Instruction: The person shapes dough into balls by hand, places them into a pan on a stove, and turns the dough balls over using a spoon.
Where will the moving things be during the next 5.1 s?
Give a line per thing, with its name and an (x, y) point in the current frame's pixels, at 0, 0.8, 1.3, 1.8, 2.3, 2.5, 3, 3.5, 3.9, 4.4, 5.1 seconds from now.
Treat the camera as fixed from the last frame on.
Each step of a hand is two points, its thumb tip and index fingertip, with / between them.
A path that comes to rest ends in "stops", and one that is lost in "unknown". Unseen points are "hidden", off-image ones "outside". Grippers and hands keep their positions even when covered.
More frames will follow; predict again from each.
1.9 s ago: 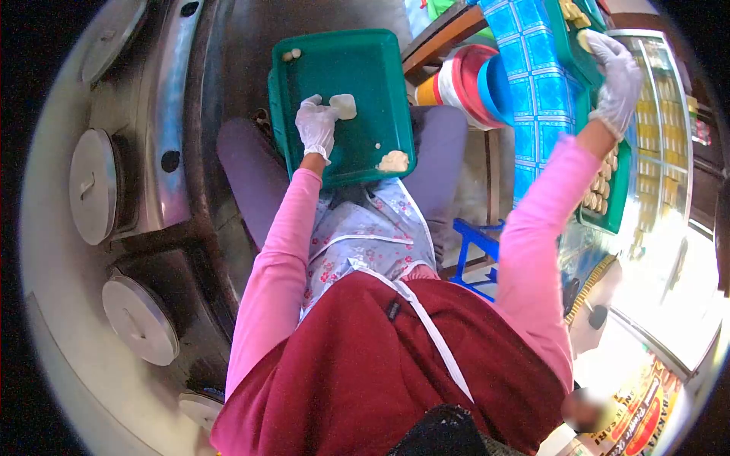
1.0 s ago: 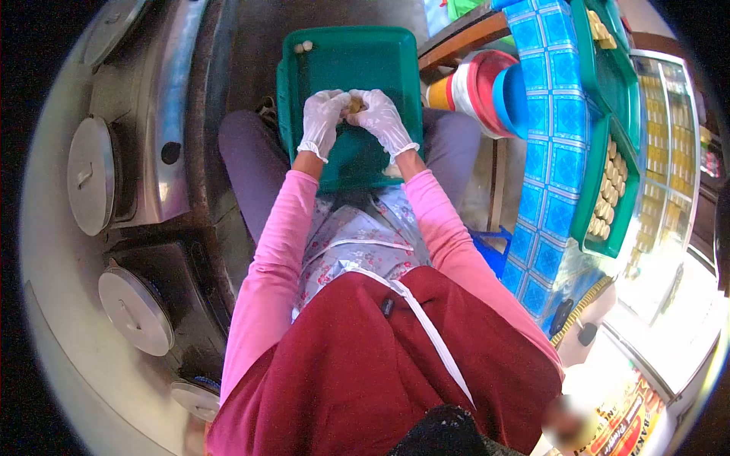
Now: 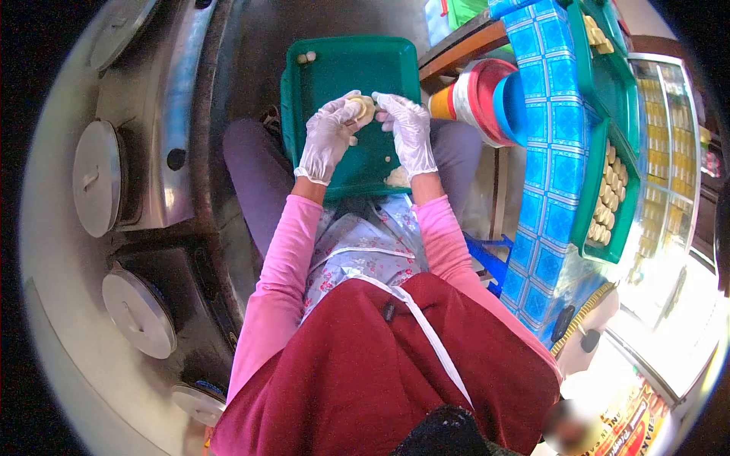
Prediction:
flat pale dough wrapper: (364, 111) (378, 123) (374, 132) (372, 142) (381, 130) (382, 131) (381, 135) (378, 131) (369, 133) (390, 133) (397, 139)
yellow filling piece: (362, 108) (380, 118) hidden hidden hidden hidden hidden hidden hidden hidden hidden
left hand: (351, 101)/(357, 95) (368, 116)/(372, 107) (368, 120)/(372, 113) (379, 122)/(388, 118) (377, 118)/(382, 112) (368, 119)/(380, 122) (377, 128)/(378, 121) (382, 126)/(383, 116) (347, 109)/(380, 104) (368, 119)/(382, 111) (400, 138)/(391, 121)
right hand: (380, 97)/(373, 99) (397, 114)/(389, 109) (383, 135)/(382, 117) (410, 124)/(393, 108) (390, 135)/(394, 110) (417, 107)/(369, 108) (387, 141)/(390, 121) (396, 129)/(389, 116) (393, 151)/(370, 123) (438, 124)/(417, 88) (461, 120)/(429, 85)

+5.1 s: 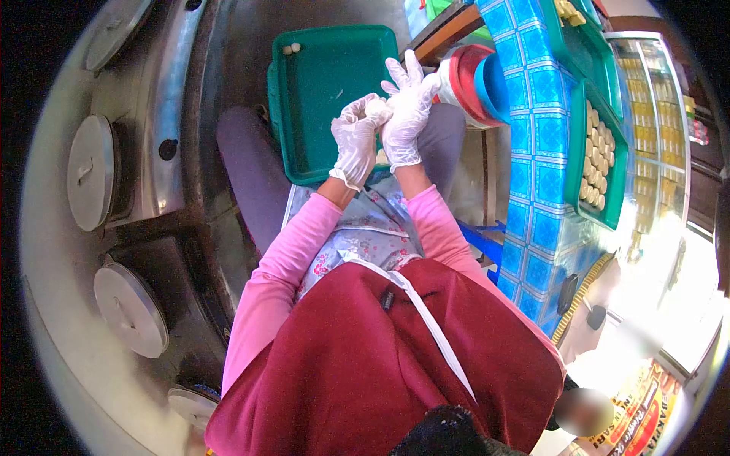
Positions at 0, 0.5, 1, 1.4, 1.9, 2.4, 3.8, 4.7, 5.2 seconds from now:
flat pale dough wrapper: (380, 111) (383, 102) (393, 111) (393, 113) (400, 112) (476, 148) hidden hidden hidden
pale dough piece: hidden hidden hidden hidden (342, 120) hidden (345, 125) (299, 75) (286, 82)
left hand: (383, 110)/(374, 96) (371, 100)/(374, 92) (375, 104)/(384, 99) (382, 103)/(380, 98) (381, 99)/(393, 99) (393, 104)/(401, 106) (344, 129)/(342, 122) (193, 132)/(223, 99) (191, 130)/(219, 97)
right hand: (439, 84)/(407, 59) (383, 113)/(384, 100) (411, 122)/(409, 102) (394, 138)/(405, 99) (415, 122)/(419, 104) (489, 150)/(480, 134) (354, 130)/(355, 114) (301, 71)/(305, 73) (294, 86)/(293, 84)

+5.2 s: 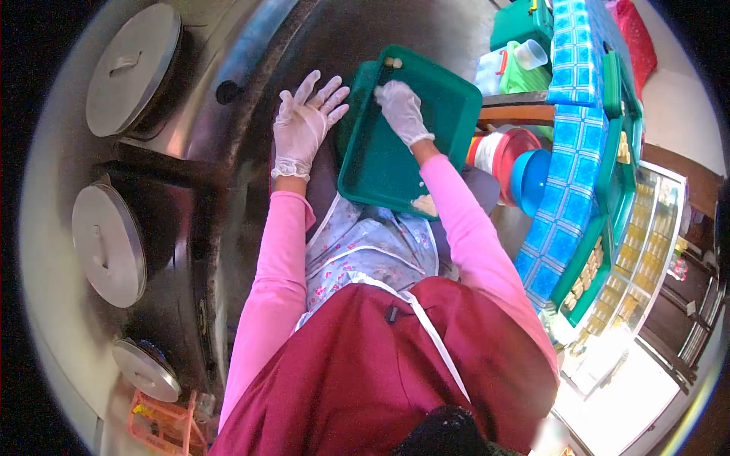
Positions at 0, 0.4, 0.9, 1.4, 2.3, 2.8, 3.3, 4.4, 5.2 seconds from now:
pale dough piece: (378, 92) (380, 149) (405, 130) (401, 146) (402, 146) (404, 146) (406, 147) stops
left hand: (280, 92)/(321, 74) (286, 94)/(325, 75) (293, 92)/(332, 76) (301, 94)/(338, 81) (378, 170)/(388, 153) (377, 172)/(383, 156) (405, 168)/(406, 135) (401, 172)/(404, 138) (415, 169)/(419, 135)
right hand: (381, 99)/(381, 96) (378, 156)/(378, 149) (404, 133)/(402, 133) (409, 143)/(414, 138) (413, 111)/(411, 84) (399, 112)/(392, 85) (420, 159)/(415, 134) (399, 74)/(407, 57) (620, 177)/(622, 169)

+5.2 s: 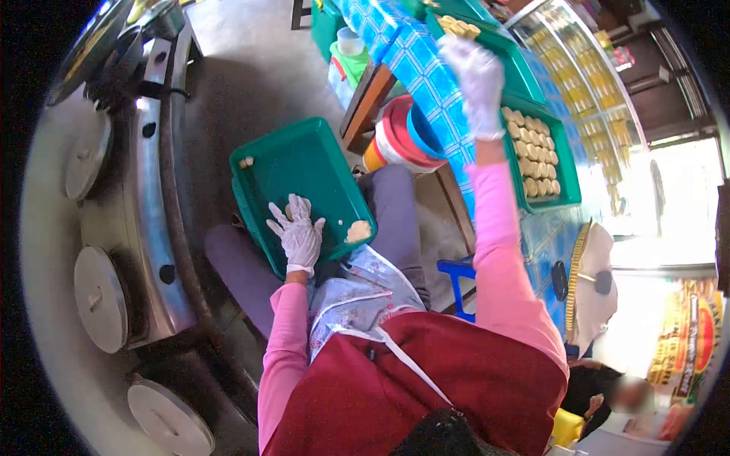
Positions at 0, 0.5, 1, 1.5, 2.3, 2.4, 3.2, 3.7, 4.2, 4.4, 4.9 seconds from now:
pale dough piece: (298, 209) (297, 208) (298, 211) (298, 209) (293, 214) (294, 213) (299, 213) (299, 220) (296, 219) (300, 219) (315, 222)
yellow filling piece: hidden hidden hidden (325, 152) (296, 210) (296, 210) (300, 211) (299, 221) (296, 219) hidden hidden
left hand: (320, 220)/(299, 195) (317, 218)/(300, 196) (296, 223)/(293, 225) (298, 210)/(290, 215) (287, 217)/(272, 214) (288, 213)/(273, 210) (289, 213)/(289, 212) (292, 210)/(294, 205) (290, 211)/(289, 207) (291, 211)/(291, 208) (309, 215)/(308, 205)
right hand: (446, 56)/(442, 47) (460, 58)/(457, 49) (462, 50)/(464, 38) (334, 143)/(328, 131) (296, 210)/(294, 201) (296, 211)/(293, 204) (297, 205)/(295, 204) (301, 204)/(297, 204) (300, 208)/(298, 206) (307, 227)/(300, 217) (316, 207)/(312, 210)

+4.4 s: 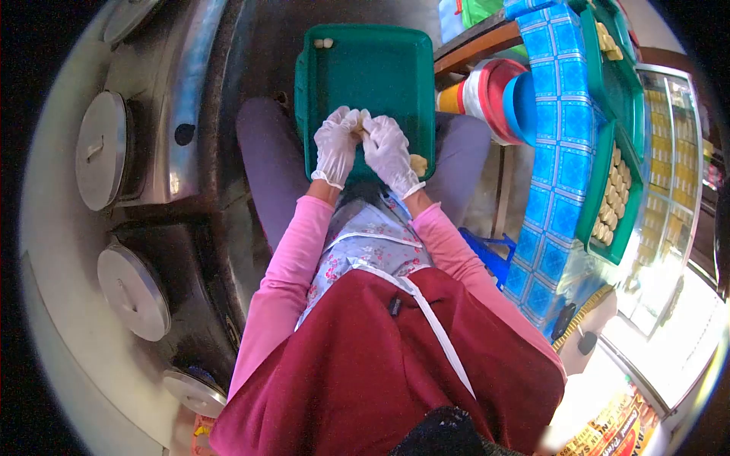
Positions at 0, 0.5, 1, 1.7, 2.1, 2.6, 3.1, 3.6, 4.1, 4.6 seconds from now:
pale dough piece: (359, 125) (377, 136) (382, 138) (382, 130) (381, 136) (380, 136) (386, 137) (380, 136) (365, 133) (369, 136)
left hand: (353, 113)/(355, 109) (374, 126)/(376, 115) (377, 122)/(384, 118) (380, 119)/(382, 111) (372, 124)/(377, 121) (374, 125)/(374, 120) (377, 126)/(383, 120) (378, 131)/(382, 125) (371, 130)/(364, 121) (365, 130)/(371, 123)
right hand: (365, 137)/(362, 123) (386, 121)/(379, 122) (396, 135)/(388, 119) (399, 127)/(388, 107) (397, 121)/(384, 111) (388, 142)/(387, 131) (393, 145)/(393, 126) (392, 143)/(391, 136) (411, 131)/(402, 130) (385, 139)/(382, 129)

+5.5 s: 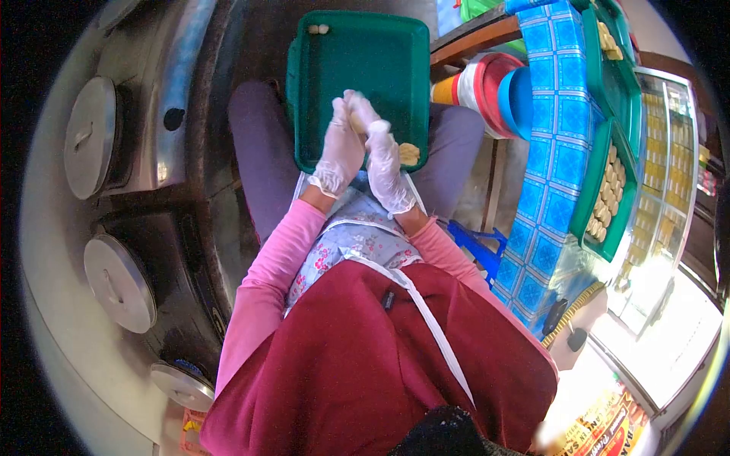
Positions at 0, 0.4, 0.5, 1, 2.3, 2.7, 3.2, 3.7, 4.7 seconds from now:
pale dough piece: (358, 121) (367, 106) (373, 109) (378, 125) (625, 190) (621, 198) hidden hidden hidden
left hand: (338, 99)/(360, 91) (359, 105)/(356, 83) (364, 106)/(362, 88) (378, 124)/(367, 106) (326, 109)/(342, 105) (328, 107)/(342, 105) (335, 105)/(348, 112) (330, 106)/(344, 112) (361, 129)/(359, 99)
right hand: (383, 127)/(371, 100) (409, 102)/(404, 79) (392, 110)/(397, 92) (387, 125)/(390, 112) (624, 192)/(626, 198) (624, 197)/(625, 199) (488, 24)/(479, 10) (320, 33)/(329, 36) (367, 71)/(359, 43)

